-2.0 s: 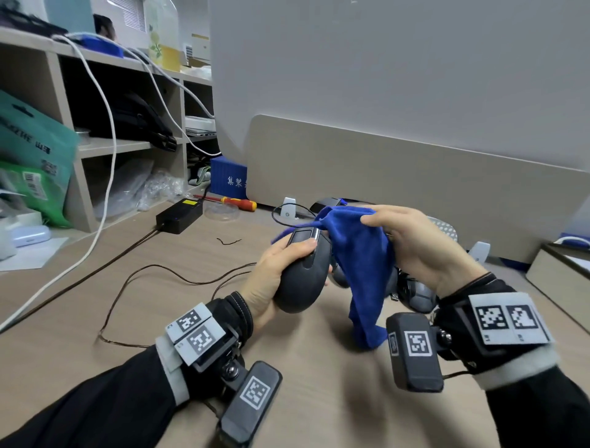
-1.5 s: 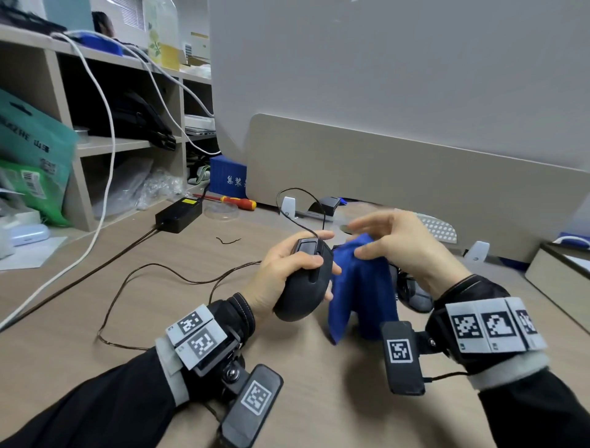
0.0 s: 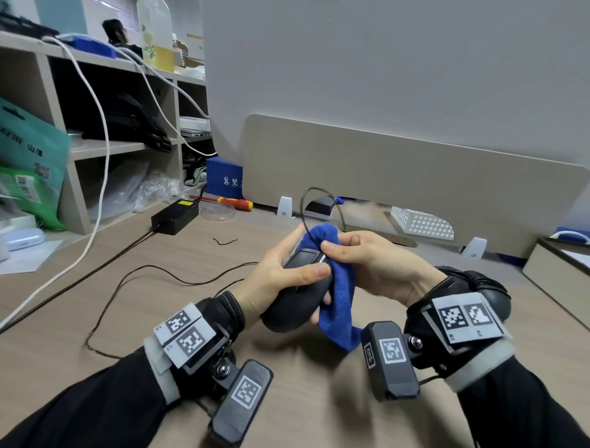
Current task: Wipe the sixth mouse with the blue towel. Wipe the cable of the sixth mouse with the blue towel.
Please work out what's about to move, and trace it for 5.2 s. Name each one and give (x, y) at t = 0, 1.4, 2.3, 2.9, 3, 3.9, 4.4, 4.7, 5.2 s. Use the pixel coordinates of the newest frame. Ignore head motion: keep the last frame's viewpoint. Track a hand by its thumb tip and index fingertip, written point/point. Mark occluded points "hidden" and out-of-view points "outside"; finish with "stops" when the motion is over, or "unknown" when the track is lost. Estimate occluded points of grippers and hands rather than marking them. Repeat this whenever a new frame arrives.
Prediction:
black wired mouse: (297, 290) (295, 289) (292, 290) (291, 287) (292, 287) (289, 289) (293, 291) (304, 299) (330, 290)
blue towel: (339, 285) (346, 286) (345, 273) (330, 273) (330, 268) (332, 275) (334, 255) (347, 239) (339, 242)
left hand: (329, 269)/(330, 236) (324, 261)/(322, 263) (330, 255)/(306, 222) (332, 260)/(304, 216) (328, 259)/(304, 216) (304, 233)/(323, 277) (315, 240)/(323, 272) (324, 256)/(332, 278) (263, 232)/(265, 251)
right hand: (315, 248)/(306, 266) (333, 260)/(318, 202) (325, 245)/(308, 259) (316, 233)/(311, 256) (319, 227)/(309, 251) (320, 241)/(308, 259) (328, 226)/(318, 234) (348, 203)/(338, 205) (343, 207)/(336, 210)

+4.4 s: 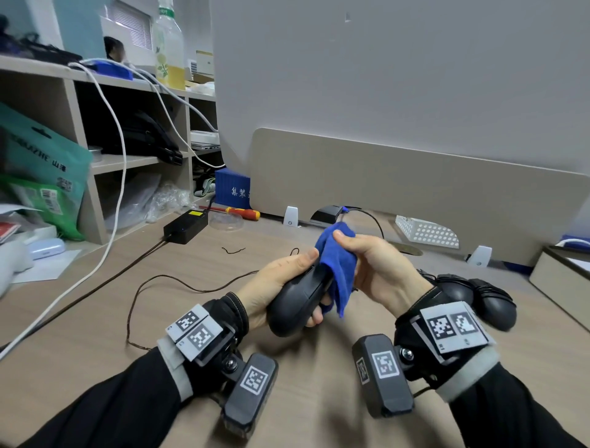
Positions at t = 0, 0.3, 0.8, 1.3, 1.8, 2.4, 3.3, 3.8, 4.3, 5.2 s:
black wired mouse: (300, 297) (310, 305) (336, 297) (324, 306) (330, 306) (324, 313) (326, 310) (328, 311) (320, 314) (327, 307)
blue towel: (338, 263) (350, 248) (343, 251) (328, 254) (345, 236) (333, 248) (329, 256) (332, 257) (324, 260) (361, 220)
left hand: (320, 249)/(328, 280) (328, 264)/(336, 286) (270, 242)/(272, 259) (326, 269)/(334, 267) (328, 280)/(322, 287) (328, 260)/(324, 276) (310, 249)/(312, 266) (312, 242)/(314, 269) (313, 259)/(317, 276) (314, 276)/(310, 294)
right hand: (332, 235)/(323, 243) (352, 214)/(342, 216) (347, 217)/(340, 220) (328, 226)/(321, 229) (352, 198)/(344, 197) (334, 214)/(324, 218) (332, 223)/(319, 226) (334, 231)/(316, 224) (321, 228)/(308, 232) (376, 169)/(361, 170)

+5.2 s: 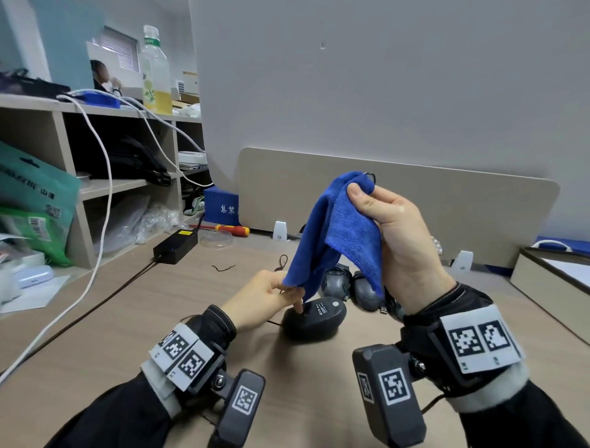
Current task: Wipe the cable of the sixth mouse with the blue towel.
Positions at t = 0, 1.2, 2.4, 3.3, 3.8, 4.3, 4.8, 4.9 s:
blue towel: (339, 236) (301, 289) (331, 252) (335, 252) (301, 277) (317, 261) (315, 279) (319, 292)
left hand: (301, 290)/(298, 308) (296, 273)/(303, 265) (297, 283)/(293, 290) (297, 278)/(289, 282) (285, 260)/(278, 269) (271, 287)/(260, 293) (302, 249)/(297, 261) (309, 260)/(302, 274)
right hand: (349, 188)/(336, 189) (301, 243)/(290, 246) (350, 208)/(336, 207) (357, 207)/(339, 205) (306, 238)/(290, 241) (332, 214)/(318, 219) (328, 238)/(314, 242) (331, 241)/(315, 248)

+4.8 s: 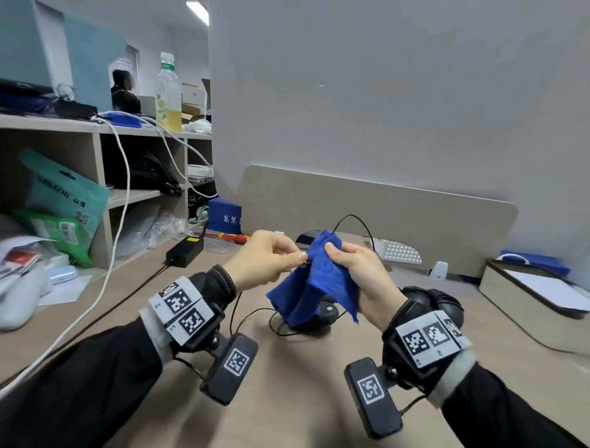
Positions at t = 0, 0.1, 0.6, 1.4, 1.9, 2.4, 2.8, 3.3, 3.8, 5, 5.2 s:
blue towel: (315, 280) (318, 290) (315, 302) (325, 303) (319, 302) (328, 294) (342, 281) (327, 295) (353, 267) (355, 302) (355, 306)
left hand: (305, 255)/(301, 265) (311, 264)/(306, 275) (271, 281)/(264, 289) (281, 287)/(249, 306) (314, 271)/(314, 282) (288, 276)/(278, 297) (249, 274)/(248, 291) (315, 265)/(310, 286) (258, 272)/(249, 290) (335, 294)/(328, 302) (335, 288)/(325, 308)
right hand: (326, 247)/(315, 249) (329, 250)/(316, 254) (331, 261)/(319, 265) (347, 257)/(334, 260) (335, 258)/(321, 257) (355, 249)/(341, 249) (372, 238)/(356, 238) (348, 258)/(334, 253) (374, 230)/(361, 228) (372, 273)/(358, 270) (373, 274)/(362, 271)

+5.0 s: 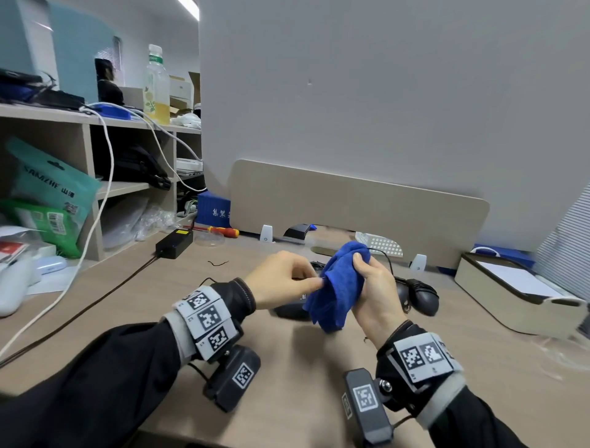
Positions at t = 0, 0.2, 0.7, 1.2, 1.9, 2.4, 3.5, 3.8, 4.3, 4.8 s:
blue towel: (337, 286) (337, 291) (354, 286) (348, 294) (384, 281) (357, 286) (332, 300) (326, 302) (335, 297) (330, 303)
left hand: (319, 280)/(313, 288) (320, 274)/(310, 292) (280, 276)/(280, 284) (317, 283)/(311, 296) (257, 275)/(257, 289) (330, 286)/(332, 280) (318, 261)/(327, 259) (312, 261)/(314, 267) (308, 255)/(320, 258) (319, 265)/(326, 263)
right hand: (353, 260)/(341, 257) (354, 261)/(345, 258) (374, 258)/(366, 254) (367, 268)/(361, 263) (404, 254)/(400, 250) (372, 259)/(365, 254) (329, 269)/(323, 275) (320, 279)/(313, 283) (343, 269)/(325, 267) (328, 270)/(315, 272)

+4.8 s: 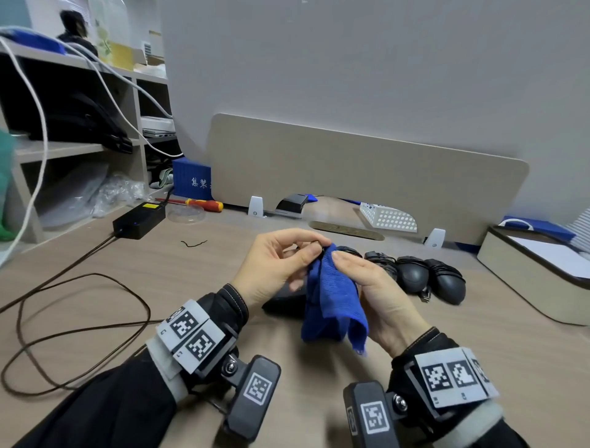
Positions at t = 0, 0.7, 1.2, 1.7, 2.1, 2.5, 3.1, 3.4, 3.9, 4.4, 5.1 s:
blue towel: (333, 298) (339, 299) (341, 299) (334, 296) (333, 305) (329, 305) (329, 309) (329, 311) (334, 305) (333, 305) (420, 327)
left hand: (317, 248)/(327, 244) (324, 265)/(326, 265) (323, 263)/(326, 264) (312, 250)/(307, 258) (317, 252)/(311, 265) (308, 249)/(314, 252) (318, 259)/(327, 256) (317, 259)/(321, 260) (308, 246)/(310, 249) (307, 244)/(308, 244) (319, 253)/(319, 255)
right hand: (330, 254)/(313, 256) (337, 261)/(329, 269) (338, 254)/(323, 268) (341, 250)/(324, 260) (321, 260)/(314, 281) (323, 265)/(314, 274) (323, 261)/(314, 277) (322, 271)/(311, 280) (345, 245)/(332, 273) (340, 261)/(336, 269) (436, 280)/(439, 292)

